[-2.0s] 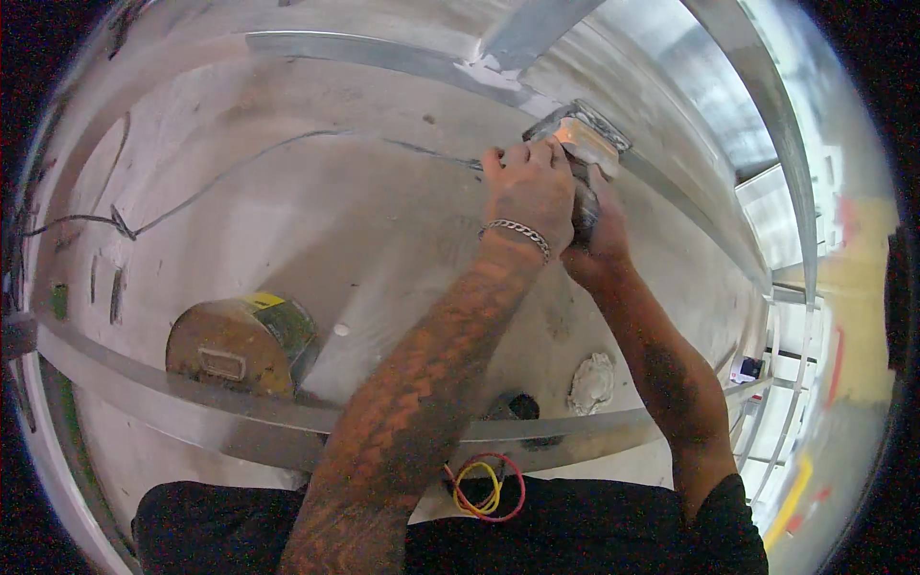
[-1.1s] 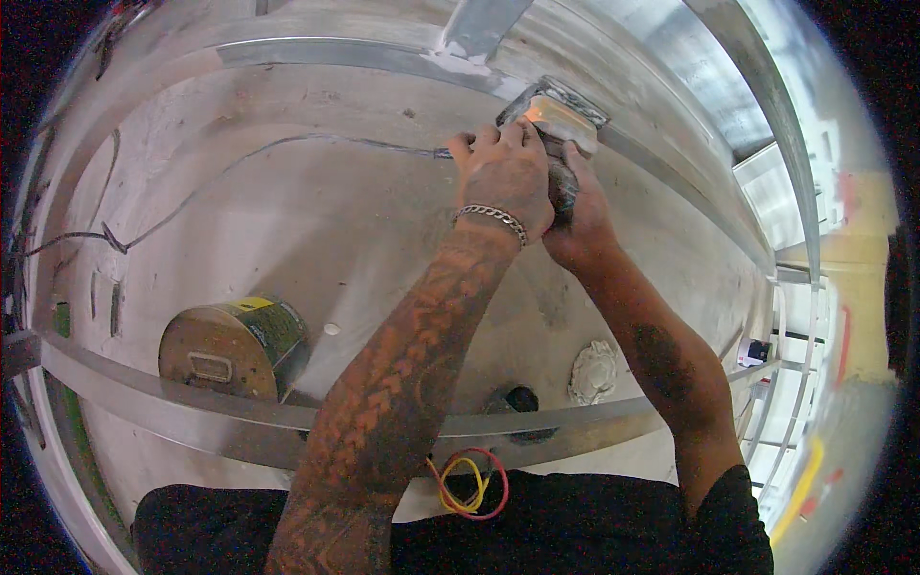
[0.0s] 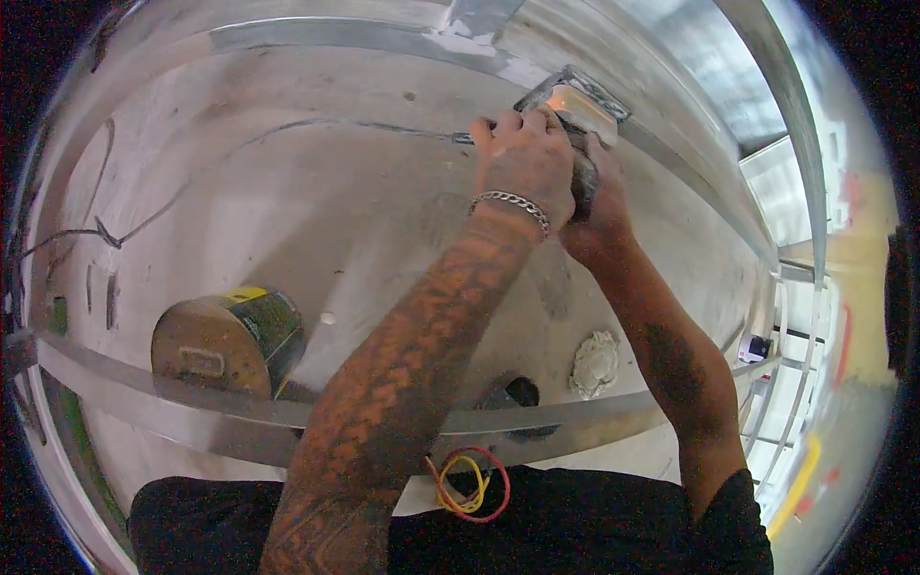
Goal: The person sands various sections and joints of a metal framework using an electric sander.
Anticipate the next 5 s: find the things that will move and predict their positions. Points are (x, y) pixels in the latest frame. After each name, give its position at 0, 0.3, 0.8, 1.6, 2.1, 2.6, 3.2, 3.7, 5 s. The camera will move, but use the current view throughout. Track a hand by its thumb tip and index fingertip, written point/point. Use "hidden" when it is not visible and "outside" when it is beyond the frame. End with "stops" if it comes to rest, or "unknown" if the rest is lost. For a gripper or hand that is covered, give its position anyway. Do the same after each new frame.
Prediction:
left hand: (546, 172)/(543, 132) (550, 170)/(548, 136) (544, 167)/(539, 129) (550, 177)/(551, 126) (545, 173)/(541, 125) (554, 176)/(550, 118) (551, 175)/(550, 115) (546, 176)/(541, 117) (559, 194)/(551, 116)
right hand: (580, 148)/(552, 129) (582, 146)/(555, 129) (585, 132)/(550, 123) (566, 159)/(559, 134) (565, 156)/(556, 132) (566, 156)/(558, 133) (593, 133)/(558, 125) (592, 139)/(559, 129) (591, 153)/(558, 139)

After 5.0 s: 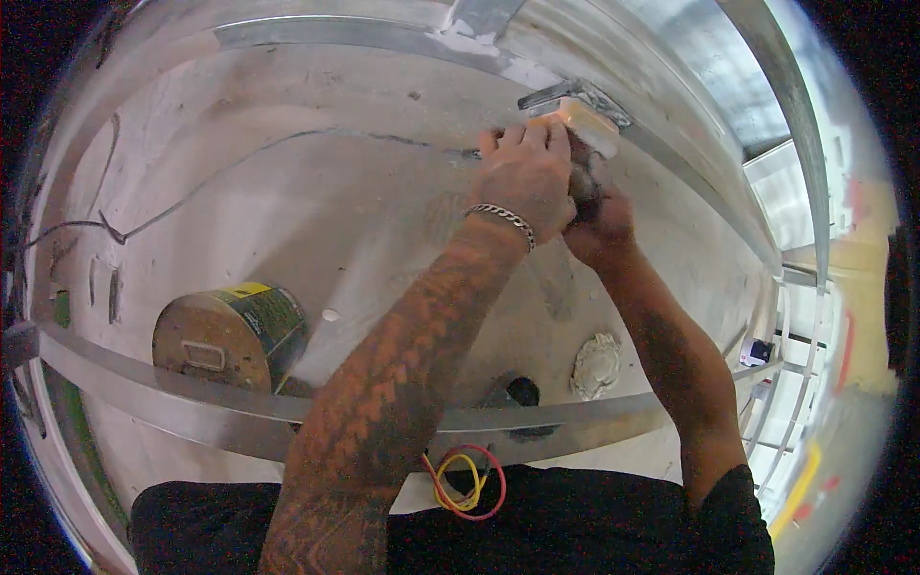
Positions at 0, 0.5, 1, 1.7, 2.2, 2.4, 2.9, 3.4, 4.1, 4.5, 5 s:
orange and black electric palm sander: (581, 137) (573, 125) (564, 120) (598, 124) (614, 118) (595, 111) (581, 118) (570, 140) (542, 133) stops
left hand: (559, 193)/(552, 116) (564, 164)/(554, 109) (562, 186)/(547, 98) (591, 183)/(596, 116) (616, 169)/(622, 117) (605, 164)/(606, 108) (582, 169)/(576, 103) (553, 196)/(530, 132) (527, 185)/(508, 145) (531, 178)/(511, 142) (535, 175)/(515, 138)
right hand: (592, 152)/(559, 139) (575, 152)/(553, 135) (582, 136)/(550, 120) (611, 155)/(582, 132) (613, 160)/(600, 124) (616, 148)/(587, 121) (586, 159)/(571, 128) (588, 152)/(560, 138) (555, 144)/(526, 132) (508, 191)/(532, 140) (523, 174)/(535, 131)

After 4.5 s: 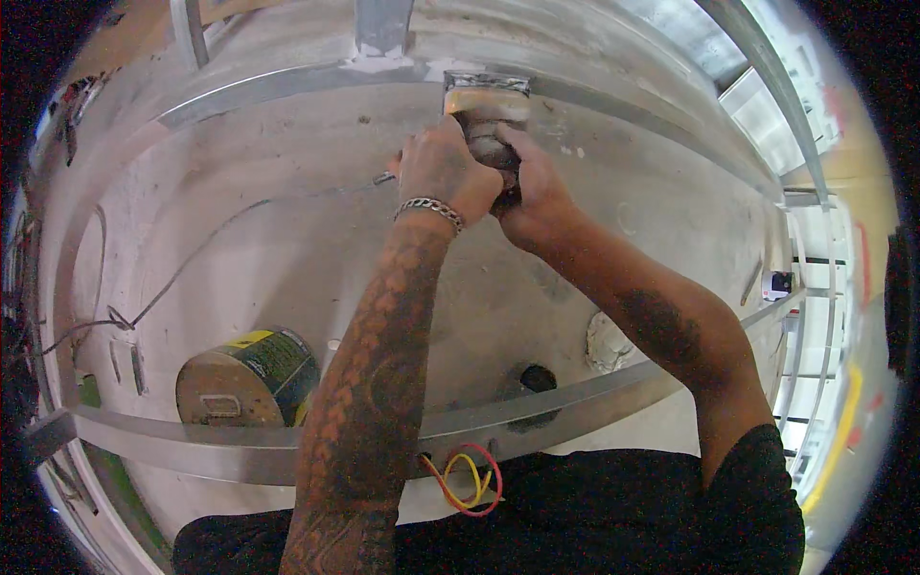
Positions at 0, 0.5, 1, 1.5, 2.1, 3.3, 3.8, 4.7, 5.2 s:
orange and black electric palm sander: (486, 122) (489, 117) (483, 119) (478, 116) (474, 119) (481, 118) (471, 117) (507, 128) (481, 126)
left hand: (487, 170)/(460, 140) (489, 167)/(462, 135) (478, 165)/(456, 135) (475, 167)/(454, 139) (468, 164)/(453, 139) (472, 163)/(460, 135) (461, 165)/(449, 137) (501, 179)/(474, 124) (480, 174)/(456, 133)
right hand: (469, 189)/(480, 132) (478, 169)/(479, 123) (471, 169)/(469, 125) (473, 179)/(474, 125) (472, 150)/(461, 130) (480, 148)/(470, 133) (476, 143)/(463, 130) (504, 155)/(496, 130) (490, 135)/(468, 138)

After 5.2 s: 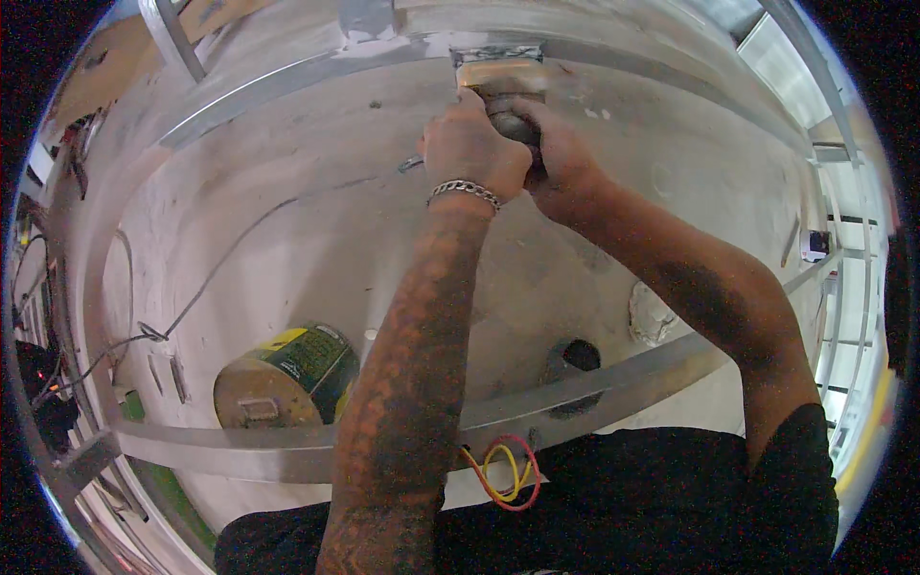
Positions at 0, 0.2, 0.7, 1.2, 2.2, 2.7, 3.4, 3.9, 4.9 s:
orange and black electric palm sander: (500, 96) (517, 91) (544, 88) (541, 90) (537, 90) (528, 89) (519, 90) (535, 90) (520, 85)
left hand: (506, 148)/(475, 106) (519, 142)/(490, 102) (541, 144)/(508, 90) (538, 143)/(503, 91) (536, 139)/(503, 92) (527, 138)/(495, 91) (513, 143)/(485, 86) (523, 142)/(492, 85) (511, 134)/(478, 79)
right hand: (511, 105)/(489, 110) (516, 145)/(511, 102) (529, 141)/(527, 96) (550, 105)/(527, 104) (533, 139)/(525, 103) (526, 133)/(524, 100) (534, 100)/(502, 97) (546, 100)/(515, 92) (516, 102)/(495, 92)

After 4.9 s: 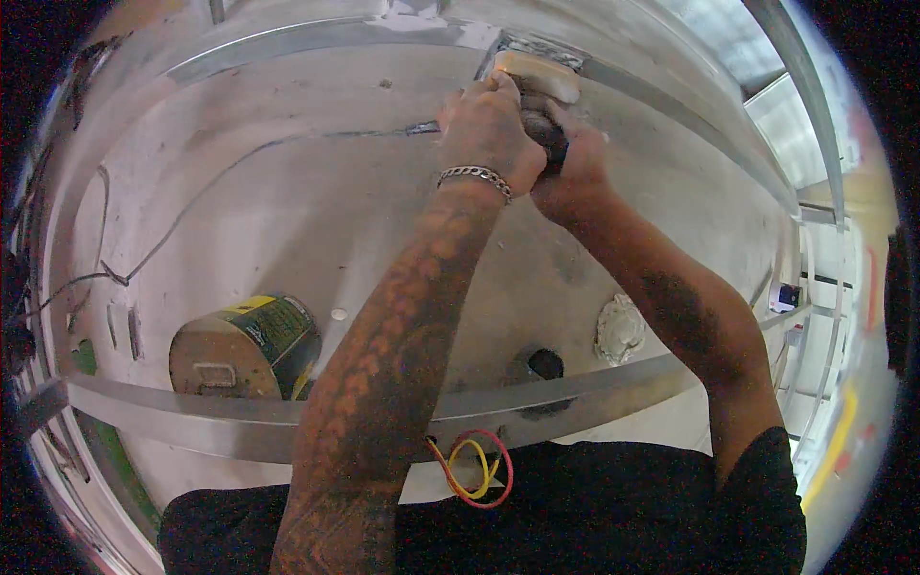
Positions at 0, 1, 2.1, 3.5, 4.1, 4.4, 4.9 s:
left hand: (516, 135)/(494, 77) (529, 139)/(504, 83) (543, 134)/(518, 75) (532, 138)/(514, 77) (533, 138)/(515, 77) (525, 143)/(506, 81) (524, 138)/(505, 76)
right hand: (528, 105)/(508, 92) (533, 128)/(529, 102) (535, 125)/(532, 103) (535, 130)/(529, 98) (560, 107)/(533, 94) stops

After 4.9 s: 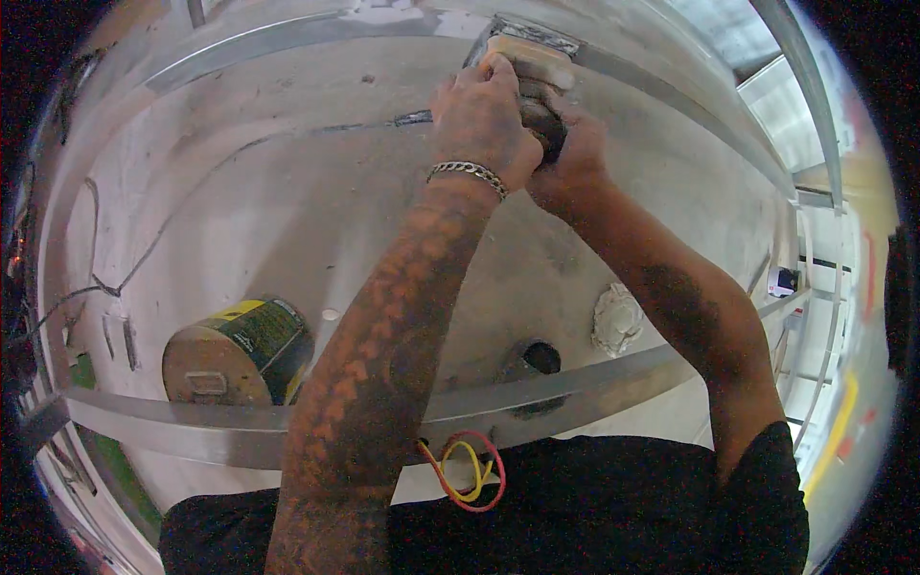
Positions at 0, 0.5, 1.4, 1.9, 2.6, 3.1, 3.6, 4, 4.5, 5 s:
orange and black electric palm sander: (529, 78) (544, 79) (513, 76) (520, 72) (496, 67) (538, 72) (501, 65) (510, 65) (500, 64) (493, 68)
left hand: (510, 127)/(489, 65) (527, 125)/(506, 69) (510, 128)/(480, 72) (507, 120)/(486, 68) (496, 116)/(465, 62) (519, 117)/(502, 68) (488, 114)/(471, 68) (501, 117)/(471, 62) (488, 115)/(464, 64) (481, 117)/(458, 68)
right hand: (540, 91)/(514, 82) (546, 92)/(520, 85) (527, 86)/(504, 75) (501, 118)/(503, 78) (507, 79)/(494, 67) (548, 81)/(515, 73) (511, 78)/(483, 68) (523, 77)/(503, 68) (513, 69)/(478, 63) (483, 83)/(471, 70)

